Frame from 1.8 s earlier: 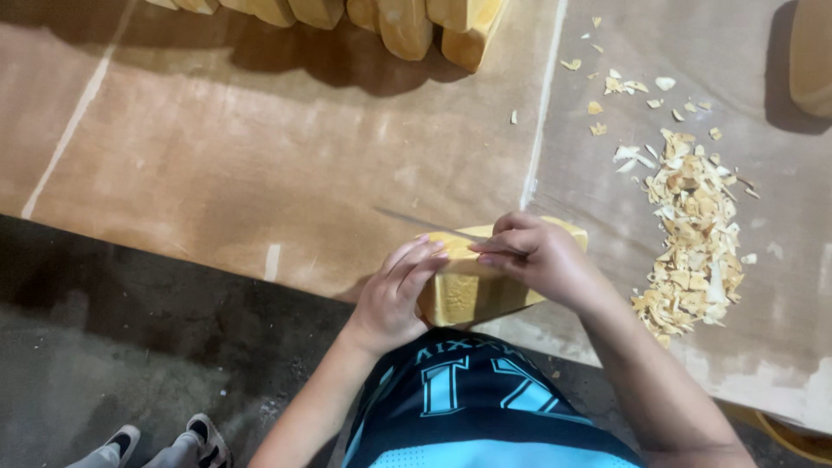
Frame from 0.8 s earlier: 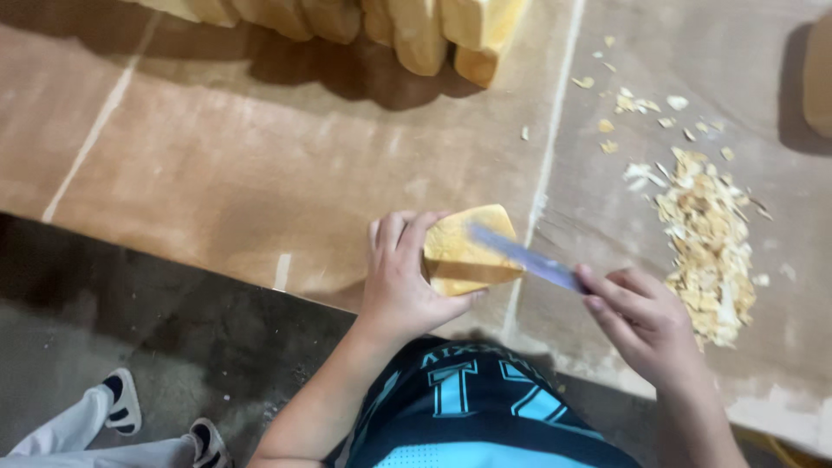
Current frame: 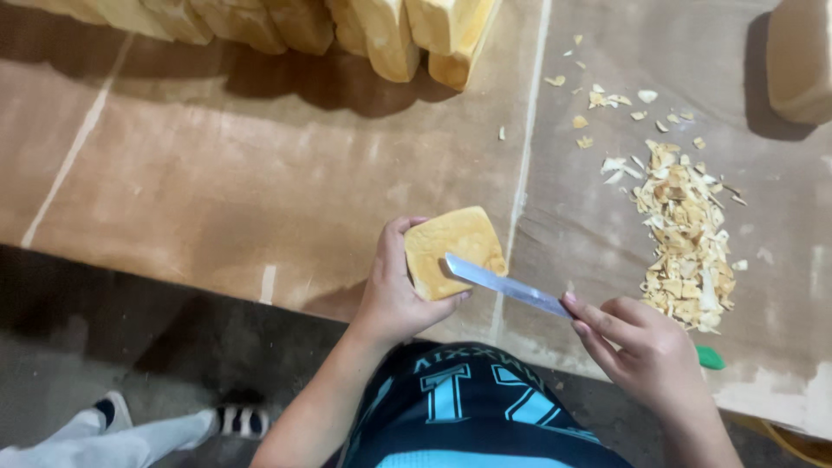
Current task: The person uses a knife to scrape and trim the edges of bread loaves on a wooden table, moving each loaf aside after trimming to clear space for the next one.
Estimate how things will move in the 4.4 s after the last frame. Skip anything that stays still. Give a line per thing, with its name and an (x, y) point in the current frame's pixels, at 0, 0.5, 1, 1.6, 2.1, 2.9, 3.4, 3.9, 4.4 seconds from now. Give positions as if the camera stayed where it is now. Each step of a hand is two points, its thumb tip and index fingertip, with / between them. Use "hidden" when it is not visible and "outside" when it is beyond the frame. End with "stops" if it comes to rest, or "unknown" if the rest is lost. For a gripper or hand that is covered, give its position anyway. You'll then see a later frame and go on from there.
knife with green and yellow handle: (569, 309) (538, 270) (538, 273) (597, 273) (554, 233) (550, 237) (550, 237) (577, 243) (613, 252)
golden bread loaf: (452, 254) (469, 262) (466, 241) (449, 228) (455, 242) (426, 203) outside outside outside
golden bread loaf: (801, 58) (801, 58) (801, 58) (801, 58) (801, 58) (801, 58) outside hidden (515, 192)
left hand: (466, 286)/(418, 215) (475, 301)/(427, 219) (476, 291)/(436, 214) (396, 193)/(362, 177) (422, 282)/(378, 203) (429, 211)/(425, 156) outside (562, 196)/(612, 96) (471, 280)/(458, 187)
right hand: (565, 311)/(555, 283) (568, 294)/(560, 266) (562, 306)/(553, 274) (569, 284)/(568, 260) (560, 225)/(542, 225) (622, 191)/(636, 177) outside (609, 193)/(609, 160) (614, 274)/(617, 238)

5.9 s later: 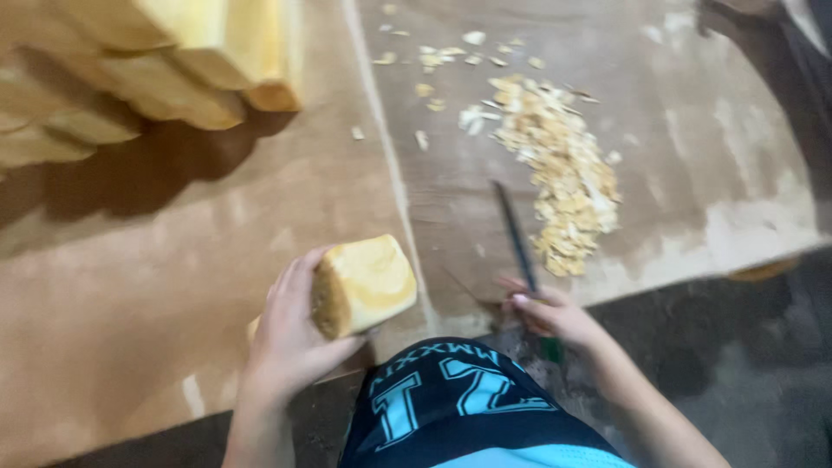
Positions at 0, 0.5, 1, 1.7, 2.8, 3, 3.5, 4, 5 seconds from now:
knife with green and yellow handle: (528, 273) (492, 209) (469, 264) (468, 265) (432, 176) (422, 194) (405, 203) (542, 159) (470, 227)
golden bread loaf: (358, 289) (374, 275) (341, 304) (372, 292) (308, 331) (307, 315) (307, 300) (318, 297) (257, 168)
left hand: (380, 326)/(343, 241) (344, 333)/(286, 259) (379, 341)/(320, 249) (399, 336)/(337, 250) (300, 399)/(219, 357) (303, 379)/(220, 336) (238, 328)/(196, 317) (318, 360)/(276, 289) (226, 199)/(178, 156)
right hand: (517, 297)/(504, 281) (484, 234)/(467, 214) (492, 287)/(472, 260) (492, 287)/(474, 263) (414, 189)/(406, 182) (410, 211)/(398, 203) (394, 234)/(380, 224) (524, 174)/(519, 158) (473, 229)/(462, 229)

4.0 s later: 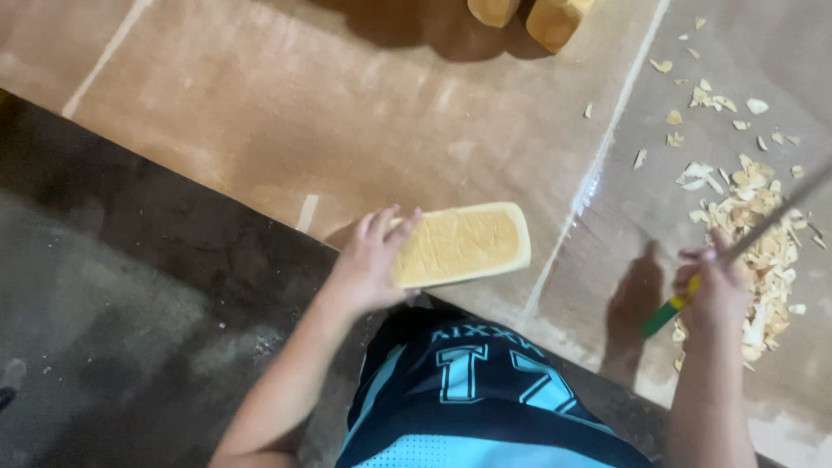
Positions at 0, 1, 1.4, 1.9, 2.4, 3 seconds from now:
knife with green and yellow handle: (731, 254) (606, 268) (604, 284) (635, 253) (738, 207) (744, 169)
golden bread loaf: (458, 244) (484, 96) outside outside stops
pile of bread crust shavings: (754, 247) (754, 247) (754, 247) (754, 247) (766, 269) (749, 290)
left hand: (423, 299)/(426, 214) (473, 111)/(447, 42) outside outside (431, 228)/(420, 177) (416, 225)/(402, 181)
right hand: (703, 256)/(705, 237) (613, 272)/(597, 264) (605, 295)/(600, 276) (634, 274)/(635, 247) (714, 203)/(716, 201) (765, 159)/(755, 167)

